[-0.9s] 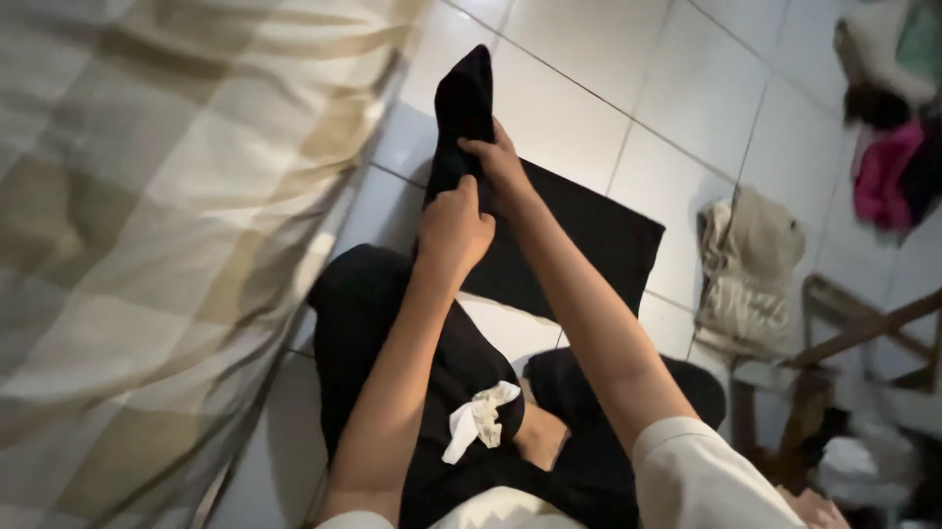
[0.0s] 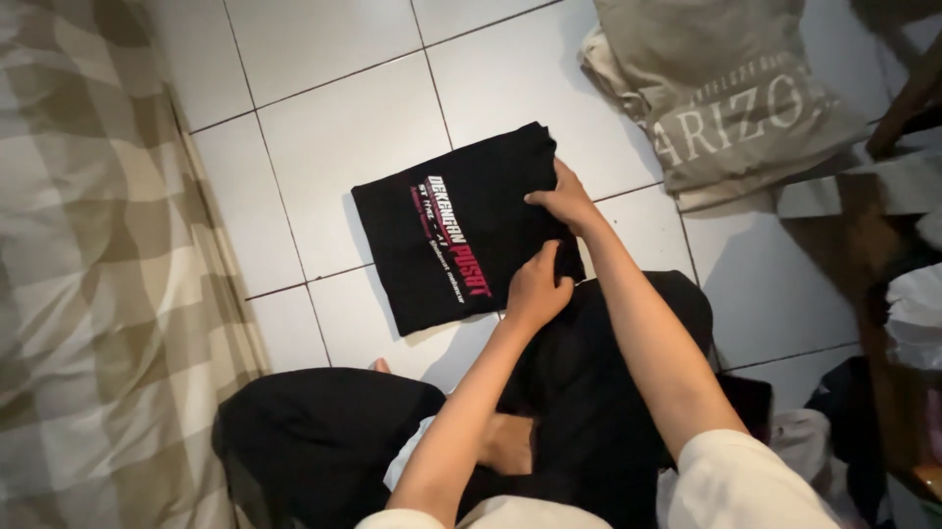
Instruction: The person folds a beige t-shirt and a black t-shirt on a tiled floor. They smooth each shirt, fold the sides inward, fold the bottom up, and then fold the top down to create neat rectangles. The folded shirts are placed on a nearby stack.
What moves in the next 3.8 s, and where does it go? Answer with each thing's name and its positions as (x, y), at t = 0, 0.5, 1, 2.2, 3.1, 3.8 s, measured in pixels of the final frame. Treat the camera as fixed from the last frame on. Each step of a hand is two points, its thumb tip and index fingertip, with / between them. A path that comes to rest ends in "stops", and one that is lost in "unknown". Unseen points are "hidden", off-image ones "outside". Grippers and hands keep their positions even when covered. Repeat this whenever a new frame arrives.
left hand: (568, 280)/(557, 244) (442, 222)/(433, 199) (386, 199)/(353, 173) (403, 308)/(374, 282) (402, 324)/(374, 295) (396, 358)/(372, 296)
right hand: (528, 197)/(537, 156) (474, 211)/(469, 185) (520, 170)/(541, 130) (490, 270)/(509, 228) (471, 297)/(489, 250) (592, 307)/(573, 252)

